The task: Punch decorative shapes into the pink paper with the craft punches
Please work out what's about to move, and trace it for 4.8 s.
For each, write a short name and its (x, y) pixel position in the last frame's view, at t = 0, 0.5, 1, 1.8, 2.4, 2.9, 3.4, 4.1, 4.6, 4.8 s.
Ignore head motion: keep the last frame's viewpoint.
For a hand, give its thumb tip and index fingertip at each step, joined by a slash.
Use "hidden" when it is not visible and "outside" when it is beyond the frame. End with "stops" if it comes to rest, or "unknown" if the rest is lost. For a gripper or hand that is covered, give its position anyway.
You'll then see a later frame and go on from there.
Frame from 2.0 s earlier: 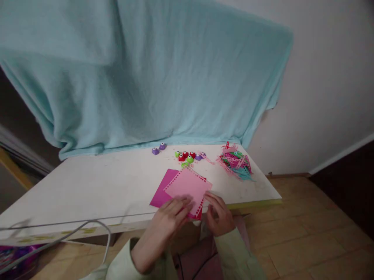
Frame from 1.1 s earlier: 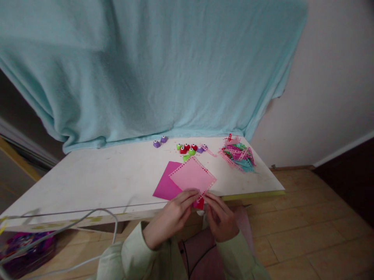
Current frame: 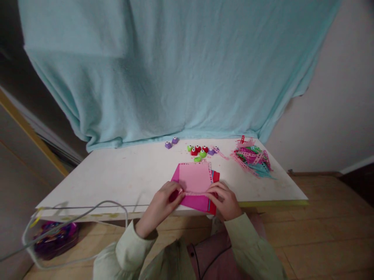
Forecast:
left hand: (184, 193)/(184, 193) (191, 198)/(189, 193) (188, 195)/(188, 196) (191, 197)/(192, 193) (192, 194)/(190, 192) (192, 196)/(191, 187) (186, 196)/(188, 191) (186, 196)/(187, 191) (183, 199)/(191, 189) (181, 209)/(197, 197)
right hand: (207, 194)/(207, 194) (208, 189)/(208, 192) (207, 191)/(208, 194) (207, 193)/(208, 194) (207, 192)/(209, 195) (206, 192)/(209, 195) (206, 192)/(206, 183) (216, 203)/(208, 197) (229, 203)/(223, 189) (216, 209)/(210, 194)

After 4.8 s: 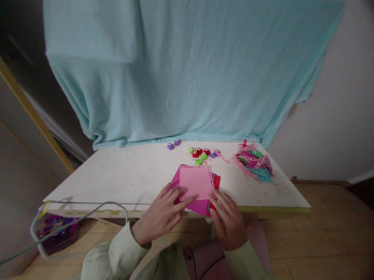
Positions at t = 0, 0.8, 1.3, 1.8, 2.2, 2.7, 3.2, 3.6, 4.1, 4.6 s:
left hand: (181, 210)/(196, 198) (177, 212)/(189, 202) (175, 218)/(187, 203) (172, 213)/(186, 202) (167, 213)/(182, 204) (170, 192)/(178, 184) (178, 192)/(182, 182) (179, 196)/(182, 182) (177, 197)/(182, 183) (181, 198)/(182, 183)
right hand: (215, 211)/(210, 196) (207, 213)/(199, 200) (196, 219)/(189, 202) (214, 214)/(209, 201) (221, 213)/(215, 201) (208, 200)/(204, 192) (181, 202)/(182, 199) (178, 200)/(178, 203) (183, 204)/(183, 207) (194, 207)/(191, 211)

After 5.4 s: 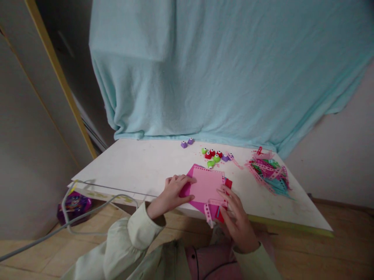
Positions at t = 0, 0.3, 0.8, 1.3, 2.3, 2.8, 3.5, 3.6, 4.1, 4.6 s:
light pink paper sheet with punched edges: (207, 185) (207, 185) (207, 186) (209, 186) (209, 186) (211, 186) (211, 186) (211, 186) (213, 184) (211, 178)
stack of colored paper with magenta top sheet: (204, 191) (204, 191) (204, 191) (204, 191) (204, 191) (204, 191) (202, 190) (202, 190) (206, 193) (209, 197)
narrow punched pink paper strip: (208, 212) (205, 213) (222, 219) (234, 223) (280, 176) hidden hidden hidden hidden hidden
left hand: (194, 197)/(195, 184) (194, 197)/(196, 183) (194, 197)/(196, 183) (193, 197)/(195, 183) (198, 194)/(199, 184) (211, 208)/(223, 198) (212, 203)/(217, 194) (211, 204)/(217, 194) (209, 202)/(223, 192) (192, 190)/(200, 192)
right hand: (224, 207)/(220, 191) (212, 203)/(206, 203) (227, 214)/(222, 216) (240, 222)/(236, 223) (286, 192)/(293, 177) (254, 198)/(250, 183) (220, 226)/(211, 212) (223, 227)/(214, 213) (236, 227)/(223, 212) (236, 210)/(254, 198)

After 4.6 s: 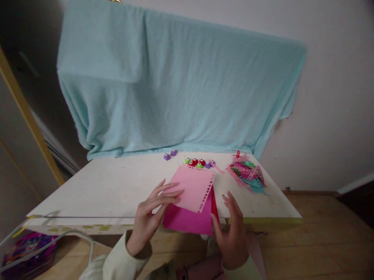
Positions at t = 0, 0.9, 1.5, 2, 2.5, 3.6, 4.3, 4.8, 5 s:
light pink paper sheet with punched edges: (191, 187) (202, 237) (234, 216) (239, 213) (214, 206) (194, 198) stops
stack of colored paper with magenta top sheet: (189, 207) (188, 211) (189, 211) (193, 200) stops
left hand: (172, 202)/(180, 203) (177, 234)/(179, 246) (182, 240)/(193, 215) (190, 224)/(196, 204) (193, 229)/(192, 195) (185, 213)/(184, 214) (187, 213)/(188, 211) (186, 211)/(189, 208) (183, 210)/(189, 210)

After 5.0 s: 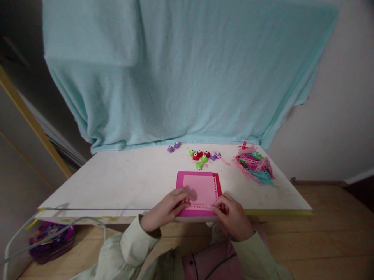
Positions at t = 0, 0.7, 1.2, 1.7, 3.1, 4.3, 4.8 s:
left hand: (190, 203)/(195, 203) (190, 204)/(191, 207) (190, 206)/(192, 206) (189, 205)/(188, 209) (187, 212)/(200, 214) (170, 218)/(181, 210) (185, 221)/(197, 209)
right hand: (215, 206)/(218, 211) (215, 205)/(218, 210) (214, 205)/(218, 210) (214, 206)/(218, 209) (209, 219)/(201, 207) (225, 224)/(216, 210) (225, 223)/(217, 210)

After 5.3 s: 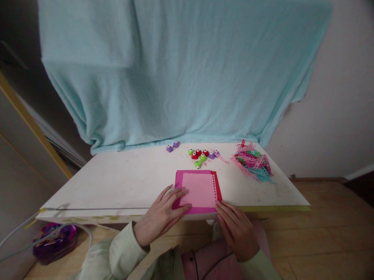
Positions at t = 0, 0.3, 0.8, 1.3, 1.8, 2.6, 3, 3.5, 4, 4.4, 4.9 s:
left hand: (181, 213)/(192, 207) (171, 214)/(183, 207) (170, 214)/(182, 207) (170, 215)/(183, 208) (173, 204)/(182, 200) (181, 200)/(183, 195) (182, 199)/(184, 196) (181, 199)/(183, 196) (183, 204)/(184, 196) (182, 203)/(184, 195) (183, 205)/(192, 203)
right hand: (223, 220)/(215, 206) (221, 219)/(214, 206) (201, 220)/(194, 208) (222, 221)/(213, 208) (219, 207)/(218, 196) (184, 205)/(182, 207) (182, 204)/(180, 208) (184, 206)/(182, 210) (191, 213)/(187, 205) (191, 206)/(189, 209) (200, 215)/(195, 202)

